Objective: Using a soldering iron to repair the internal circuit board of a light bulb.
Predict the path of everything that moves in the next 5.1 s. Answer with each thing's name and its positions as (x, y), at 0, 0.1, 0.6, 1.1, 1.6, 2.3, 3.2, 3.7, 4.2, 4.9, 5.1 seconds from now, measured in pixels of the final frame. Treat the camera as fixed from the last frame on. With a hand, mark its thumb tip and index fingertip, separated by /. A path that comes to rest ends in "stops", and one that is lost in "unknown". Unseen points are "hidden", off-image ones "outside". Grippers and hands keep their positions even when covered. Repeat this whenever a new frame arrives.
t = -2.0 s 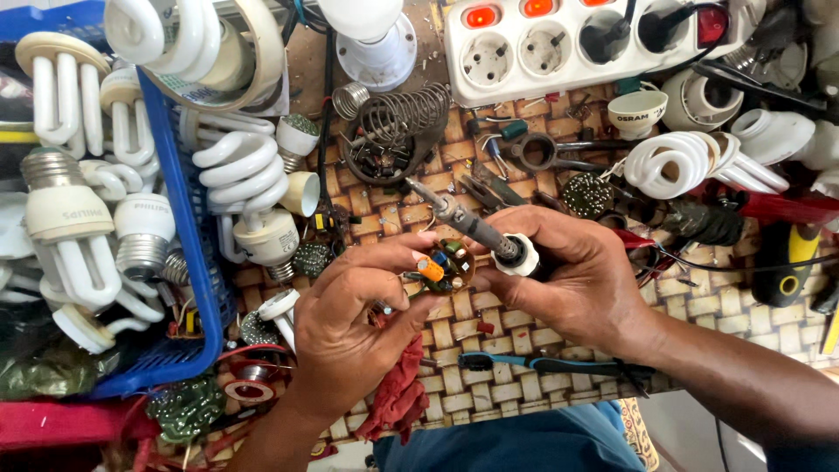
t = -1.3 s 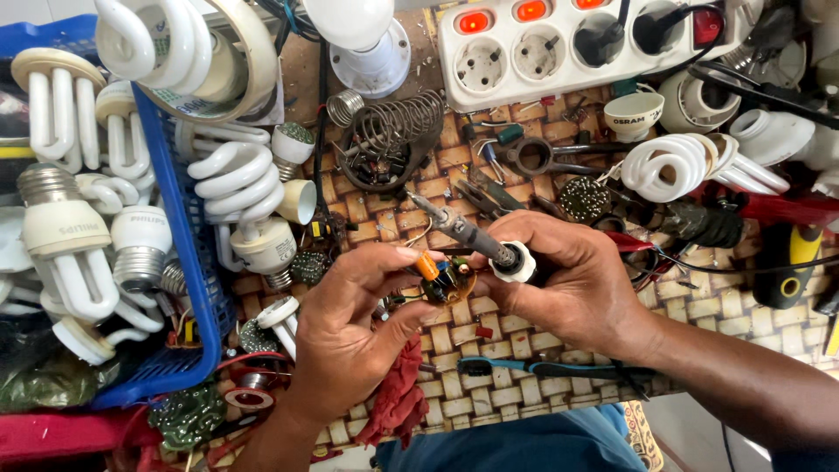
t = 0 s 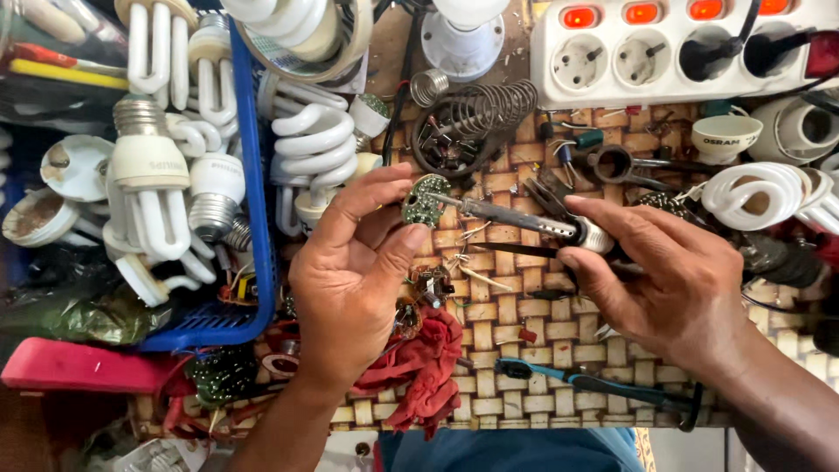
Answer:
small round circuit board with orange capacitor: (425, 202) (421, 200) (425, 203) (429, 206) (431, 201) (433, 205) (444, 221) (443, 221) (445, 222) stops
left hand: (420, 233)/(403, 193) (416, 231)/(400, 191) (417, 234)/(405, 190) (419, 228)/(412, 189) (418, 230)/(414, 182) (421, 232)/(413, 189) (421, 229)/(440, 195) (424, 230)/(444, 191) (421, 227)/(427, 207) (418, 229)/(432, 210) (418, 229)/(429, 215)
right hand: (569, 249)/(572, 204) (564, 250)/(569, 206) (558, 255)/(562, 212) (564, 253)/(568, 211) (568, 253)/(574, 212) (569, 257)/(567, 216) (582, 251)/(590, 211) (580, 251)/(588, 211) (587, 253)/(592, 209) (580, 250)/(590, 208) (579, 245)/(585, 205)

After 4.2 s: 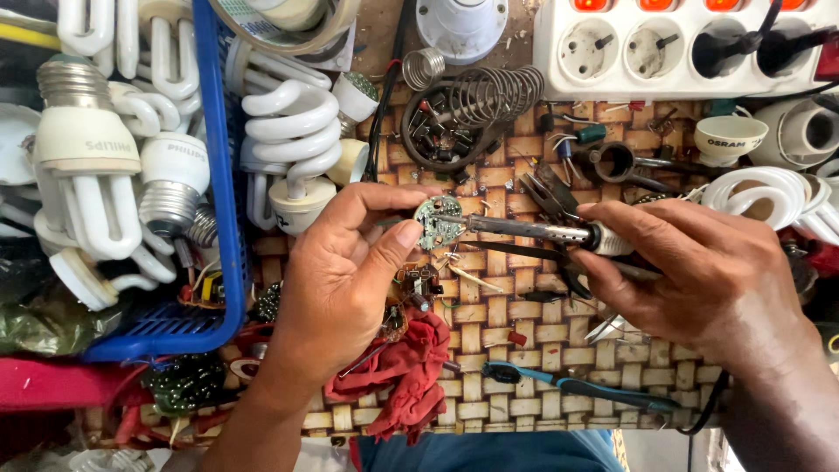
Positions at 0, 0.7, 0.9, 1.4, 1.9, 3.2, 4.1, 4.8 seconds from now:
soldering iron with white collar: (596, 236) (595, 239) (593, 238) (589, 235) (508, 235) (516, 240) (510, 243) (497, 245)
small round circuit board with orange capacitor: (439, 222) (438, 227) (436, 227) (435, 224) (395, 197) (439, 223) (447, 225) (441, 236)
left hand: (413, 226)/(419, 204) (408, 228)/(424, 207) (409, 227)/(420, 212) (409, 223)/(421, 206) (372, 206)/(369, 184) (443, 257)/(410, 216) (441, 253)/(418, 221) (436, 257)/(417, 232)
right hand: (584, 255)/(592, 210) (577, 253)/(590, 209) (576, 247)/(586, 206) (569, 253)/(584, 201) (484, 271)/(470, 258) (461, 255)/(470, 266) (452, 254)/(465, 277) (446, 260)/(463, 279)

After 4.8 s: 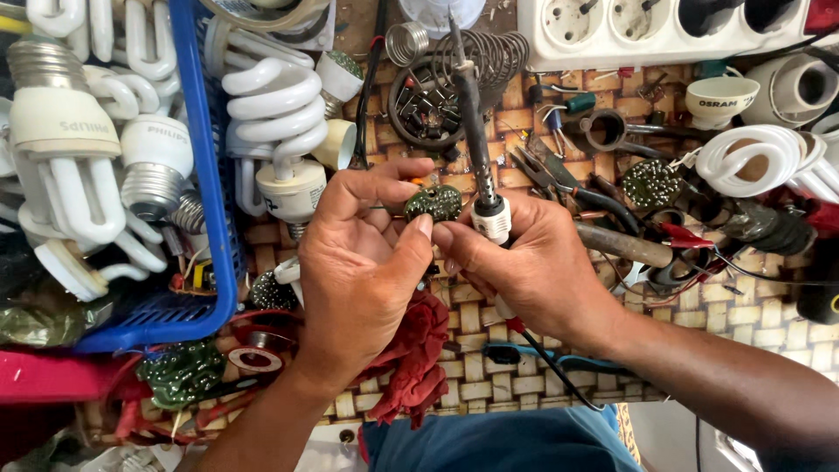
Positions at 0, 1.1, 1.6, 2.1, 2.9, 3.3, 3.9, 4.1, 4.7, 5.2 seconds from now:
soldering iron with white collar: (490, 212) (569, 237) (559, 238) (554, 238) (556, 239) (559, 238) stops
small round circuit board with orange capacitor: (433, 205) (403, 192) (402, 195) (401, 196) (412, 199) stops
left hand: (428, 225)/(406, 198) (398, 206)/(377, 185) (397, 209)/(377, 188) (396, 209)/(375, 188) (403, 211)/(391, 188) (404, 211)/(392, 188) (406, 214)/(394, 188) (407, 213)/(395, 186) stops
right hand: (439, 231)/(457, 249) (555, 253)/(568, 195) (542, 251)/(545, 205) (540, 251)/(539, 206) (540, 254)/(541, 203) (540, 257)/(548, 205) (543, 251)/(549, 204) stops

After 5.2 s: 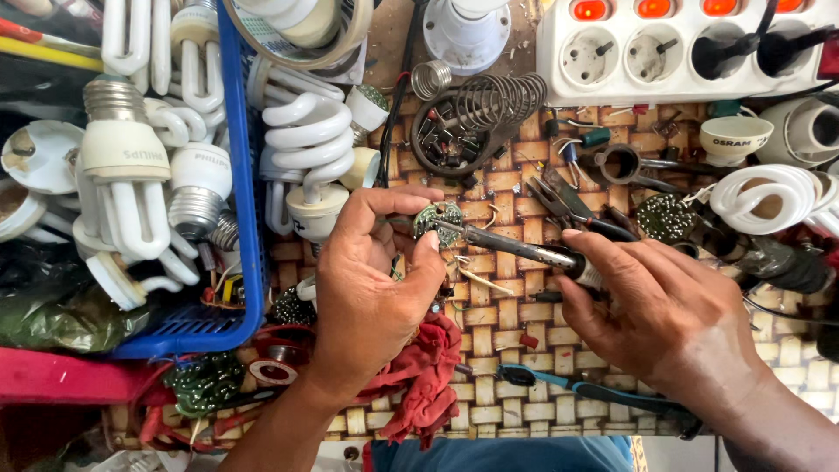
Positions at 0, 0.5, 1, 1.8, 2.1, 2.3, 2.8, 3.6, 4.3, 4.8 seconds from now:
soldering iron with white collar: (578, 265) (578, 266) (579, 264) (579, 265) (578, 264) (580, 265) (580, 265) (579, 267) (611, 266) (511, 251)
small round circuit board with orange capacitor: (439, 224) (438, 224) (439, 223) (439, 223) (439, 224) (440, 224) (440, 224) (440, 222) (440, 222) (458, 235)
left hand: (433, 240)/(421, 209) (433, 240)/(421, 209) (433, 240)/(421, 209) (432, 236)/(423, 209) (435, 237)/(423, 209) (435, 236)/(426, 208) (435, 235)/(426, 208) (432, 237)/(426, 207) (435, 234)/(426, 207) (451, 251)/(433, 222)
right hand: (558, 278)/(571, 232) (560, 278)/(572, 231) (559, 279)/(571, 232) (560, 276)/(570, 232) (560, 275)/(573, 232) (561, 276)/(574, 232) (558, 277)/(573, 234) (557, 278)/(570, 232) (588, 279)/(588, 236) (465, 280)/(490, 258)

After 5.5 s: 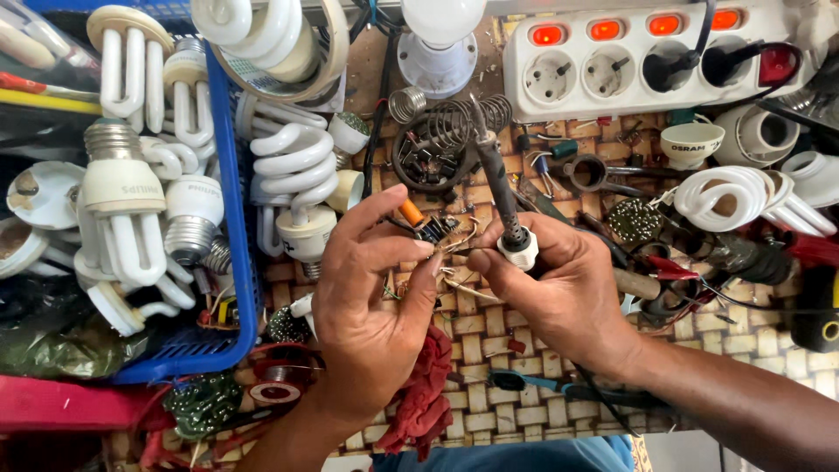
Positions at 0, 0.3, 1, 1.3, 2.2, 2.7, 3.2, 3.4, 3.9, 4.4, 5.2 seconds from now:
soldering iron with white collar: (516, 243) (527, 242) (533, 252) (531, 246) (527, 251) (517, 256) (509, 253) (506, 255) (507, 260) (506, 259) (515, 255)
small round circuit board with orange capacitor: (440, 236) (449, 240) (464, 263) (465, 264) (464, 263) (458, 252) (454, 250) (455, 250) (452, 250) (449, 249) (445, 246)
left hand: (432, 258)/(422, 253) (433, 266)/(436, 269) (446, 289)/(458, 295) (455, 291)/(456, 295) (468, 276)/(437, 250) (459, 279)/(438, 233) (446, 273)/(440, 228) (445, 267)/(442, 225) (453, 272)/(441, 225) (444, 268)/(438, 223) (444, 270)/(433, 219)
right hand: (474, 257)/(484, 255) (482, 257)/(492, 257) (492, 265)/(500, 264) (492, 261)/(496, 260) (486, 268)/(493, 268) (480, 278)/(488, 278) (470, 277)/(483, 277) (467, 279)/(482, 280) (463, 280)/(477, 291) (466, 277)/(478, 287) (474, 269)/(485, 280)

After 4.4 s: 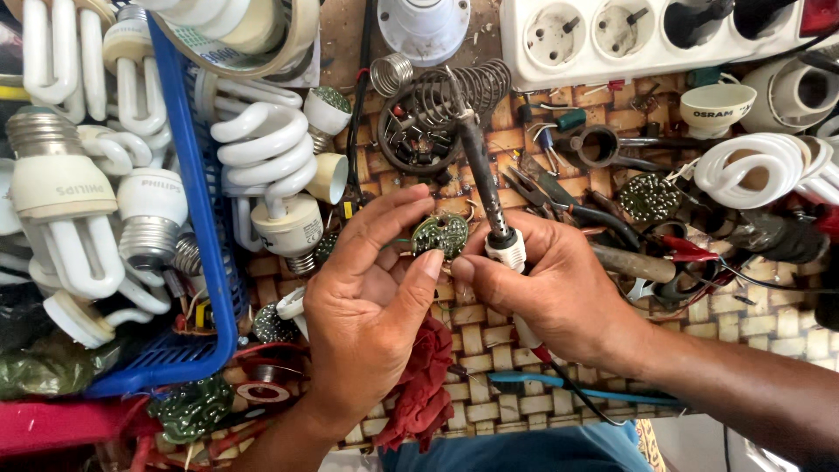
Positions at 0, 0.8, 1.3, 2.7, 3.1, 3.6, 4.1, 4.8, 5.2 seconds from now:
soldering iron with white collar: (503, 244) (513, 239) (511, 240) (506, 249) (524, 240) (524, 244) (529, 249) (513, 252) (511, 253)
small round circuit board with orange capacitor: (439, 236) (434, 233) (435, 239) (429, 244) (434, 254) (444, 255) (447, 262) (448, 251) (445, 246)
left hand: (433, 258)/(425, 209) (433, 261)/(419, 204) (435, 258)/(426, 215) (428, 260)/(426, 224) (433, 267)/(434, 244) (438, 273)/(428, 245) (442, 281)/(435, 266) (448, 272)/(433, 229) (445, 270)/(425, 219)
right hand: (460, 265)/(473, 275) (468, 256)/(480, 268) (463, 261)/(476, 273) (462, 267)/(472, 279) (483, 246)/(490, 254) (479, 256)/(488, 268) (480, 261)/(490, 277) (468, 270)/(481, 281) (468, 271)/(480, 284)

